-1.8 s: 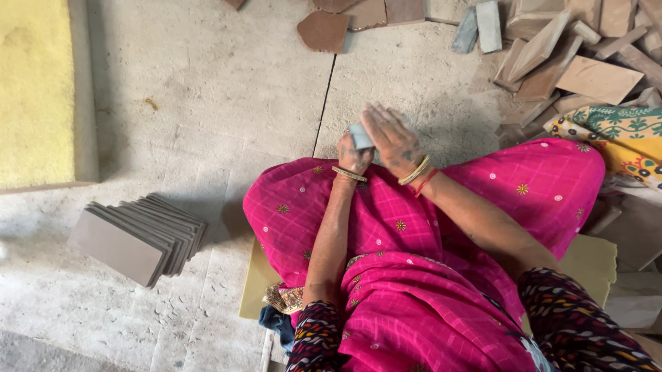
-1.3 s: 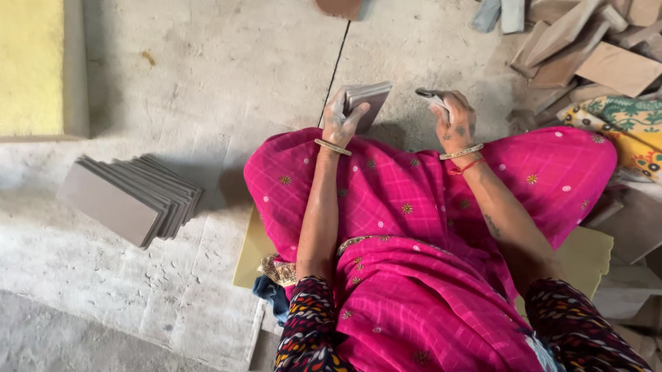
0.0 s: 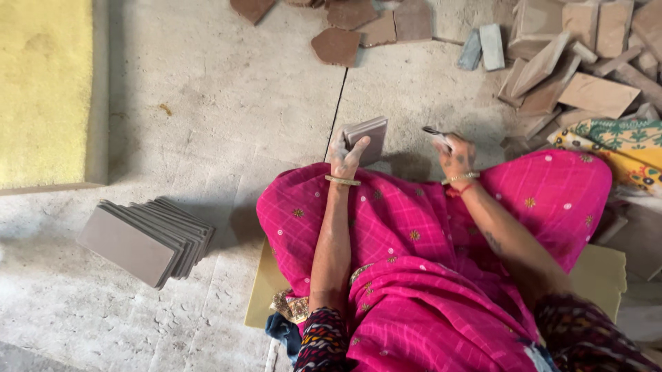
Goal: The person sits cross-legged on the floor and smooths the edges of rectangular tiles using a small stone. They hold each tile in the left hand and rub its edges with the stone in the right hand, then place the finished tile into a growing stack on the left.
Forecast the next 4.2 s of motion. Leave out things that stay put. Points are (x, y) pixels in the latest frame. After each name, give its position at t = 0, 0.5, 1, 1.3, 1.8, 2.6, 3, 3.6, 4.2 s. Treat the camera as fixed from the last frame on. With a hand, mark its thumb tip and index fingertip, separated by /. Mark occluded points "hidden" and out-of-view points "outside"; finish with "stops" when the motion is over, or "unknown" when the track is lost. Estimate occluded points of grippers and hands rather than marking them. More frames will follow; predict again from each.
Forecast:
small blue-grey sanding pad: (437, 136) (400, 138) (355, 154) (376, 140) (403, 137) (366, 143) (372, 143) (383, 142) (403, 148)
left hand: (369, 137)/(362, 125) (347, 155)/(340, 133) (339, 159)/(338, 135) (350, 155)/(343, 135) (350, 150)/(340, 140) (358, 152)/(353, 142) (353, 153)/(349, 141) (356, 151)/(351, 138) (351, 146)/(342, 137)
right hand: (434, 137)/(436, 135) (402, 138)/(404, 136) (367, 149)/(359, 147) (380, 134)/(377, 131) (410, 133)/(402, 129) (378, 145)/(366, 130) (383, 146)/(367, 130) (399, 152)/(382, 129) (407, 148)/(402, 137)

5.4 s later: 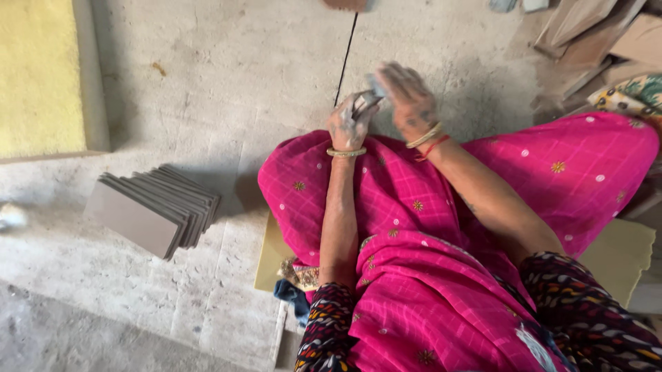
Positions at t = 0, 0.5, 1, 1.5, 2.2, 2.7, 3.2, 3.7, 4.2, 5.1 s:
small bunch of grey-brown rectangular tiles: (367, 101) (359, 96) (361, 100) (359, 104) (359, 103) (368, 100) (365, 103) (366, 82) (373, 74) (382, 78)
small blue-grey sanding pad: (379, 86) (409, 99) (346, 104) (335, 93) (373, 94) (387, 79) (390, 72) (405, 81) (406, 63) (394, 82)
left hand: (375, 108)/(361, 98) (348, 96)/(326, 83) (304, 79)/(339, 70) (305, 85)/(344, 70) (312, 86)/(353, 69) (332, 76)/(366, 63) (364, 109)/(349, 85) (366, 81)/(356, 67) (376, 79)/(369, 61) (381, 79)/(387, 69)
right hand: (396, 86)/(380, 71) (409, 103)/(405, 89) (343, 119)/(353, 82) (341, 105)/(350, 68) (368, 94)/(384, 68) (385, 75)/(391, 58) (383, 70)/(389, 56) (403, 83)/(403, 70) (417, 61)/(418, 57) (398, 79)/(395, 77)

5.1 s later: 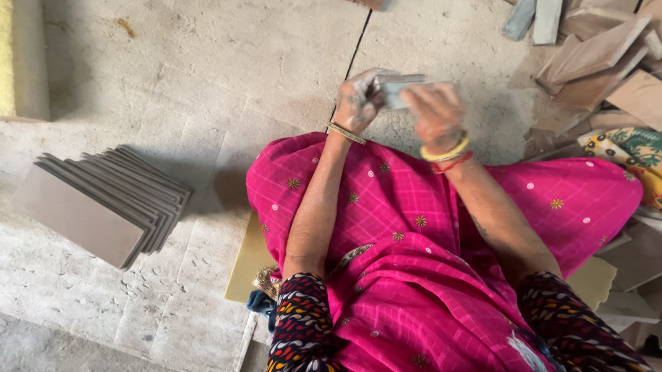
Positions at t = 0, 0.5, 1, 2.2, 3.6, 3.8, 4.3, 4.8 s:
small bunch of grey-brown rectangular tiles: (391, 88) (391, 81) (392, 86) (382, 88) (393, 84) (369, 86) (370, 105) (376, 110)
small blue-grey sanding pad: (403, 95) (443, 81) (385, 96) (411, 86) (387, 86) (445, 92) (389, 93) (419, 104)
left hand: (390, 89)/(397, 79) (391, 86)/(389, 68) (390, 93)/(393, 75) (391, 98)/(389, 81) (385, 100)/(382, 81) (376, 86)/(369, 70) (360, 114)/(355, 91) (362, 114)/(351, 104)
right hand: (409, 92)/(405, 90) (458, 84)/(453, 77) (397, 89)/(390, 89) (427, 88)/(415, 74) (407, 86)/(396, 73) (444, 99)/(442, 89) (396, 103)/(392, 90) (427, 117)/(418, 96)

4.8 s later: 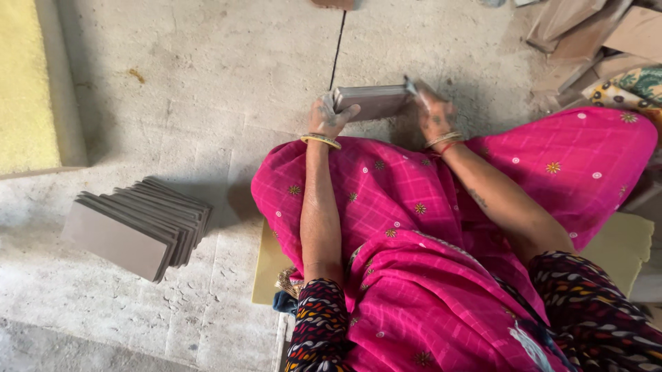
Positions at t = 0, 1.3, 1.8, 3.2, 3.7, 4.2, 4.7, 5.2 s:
small bunch of grey-brown rectangular tiles: (370, 102) (367, 101) (366, 96) (342, 127) (366, 90) (358, 88) (348, 84) (345, 84)
small blue-grey sanding pad: (412, 88) (323, 103) (350, 91) (367, 91) (350, 98) (402, 74) (350, 85) (356, 77)
left hand: (357, 108)/(345, 101) (346, 106)/(340, 94) (354, 104)/(349, 97) (361, 121)/(364, 102) (375, 101)/(367, 90) (347, 81)/(341, 60) (315, 71)/(341, 53) (333, 79)/(347, 62)
right hand: (422, 98)/(409, 80) (338, 106)/(326, 90) (373, 99)/(351, 81) (372, 105)/(371, 88) (364, 97)/(355, 85) (403, 81)/(402, 72) (359, 110)/(362, 72) (360, 91)/(360, 61)

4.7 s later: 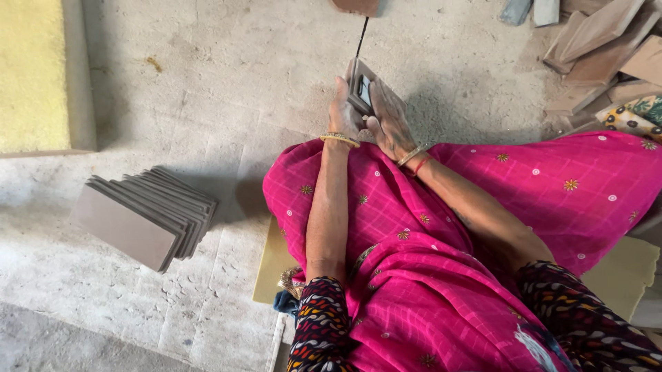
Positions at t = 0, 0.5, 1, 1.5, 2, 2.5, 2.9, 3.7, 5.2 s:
small bunch of grey-brown rectangular tiles: (364, 91) (363, 90) (372, 102) (388, 105) (385, 108) (390, 101) (389, 103) (377, 105) (377, 111)
small blue-grey sanding pad: (366, 92) (373, 84) (387, 79) (412, 94) (443, 82) (413, 97) (405, 104) (460, 98) (424, 113)
left hand: (334, 75)/(360, 60) (351, 84)/(364, 69) (345, 88)/(365, 70) (403, 120)/(372, 82) (389, 105)/(380, 88) (398, 105)/(391, 86) (391, 112)/(393, 91) (381, 99)/(374, 85) (358, 114)/(351, 99)
right hand: (374, 117)/(379, 80) (377, 98)/(378, 69) (386, 84)/(395, 62) (418, 86)/(410, 80) (452, 81)/(451, 74) (420, 95)/(411, 92) (411, 103)/(404, 100) (455, 100)/(465, 102) (426, 114)/(432, 107)

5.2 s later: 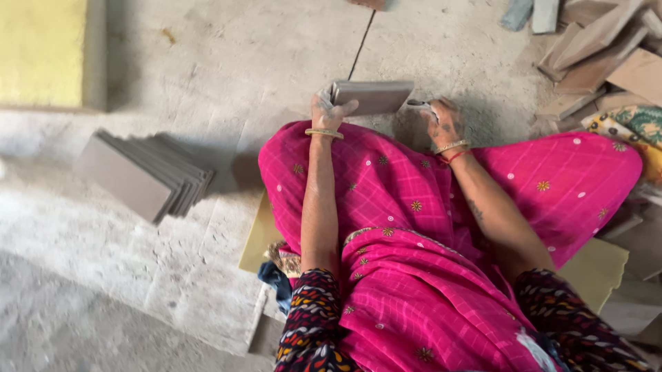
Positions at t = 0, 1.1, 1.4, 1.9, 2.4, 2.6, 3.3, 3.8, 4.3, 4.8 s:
small bunch of grey-brown rectangular tiles: (372, 98) (122, 191) (123, 181) stops
small blue-grey sanding pad: (420, 107) (422, 89) (420, 91) (421, 91) (413, 100) (413, 101) (469, 96) (460, 98) (444, 106) (428, 110)
left hand: (356, 102)/(351, 87) (142, 210)/(142, 208) (158, 214)/(156, 210) (148, 204)/(148, 203) (163, 202)/(159, 205) (212, 170)/(200, 174) (446, 168)/(440, 156) (450, 91)/(468, 89) (415, 106)/(427, 102) (429, 107)/(422, 97)
right hand: (422, 108)/(428, 103) (411, 90)/(423, 89) (411, 92)/(419, 93) (412, 95)/(421, 95) (404, 103)/(416, 98) (405, 103)/(417, 97) (463, 90)/(457, 97) (456, 101)/(445, 100) (439, 109)/(432, 106) (425, 115)/(424, 111)

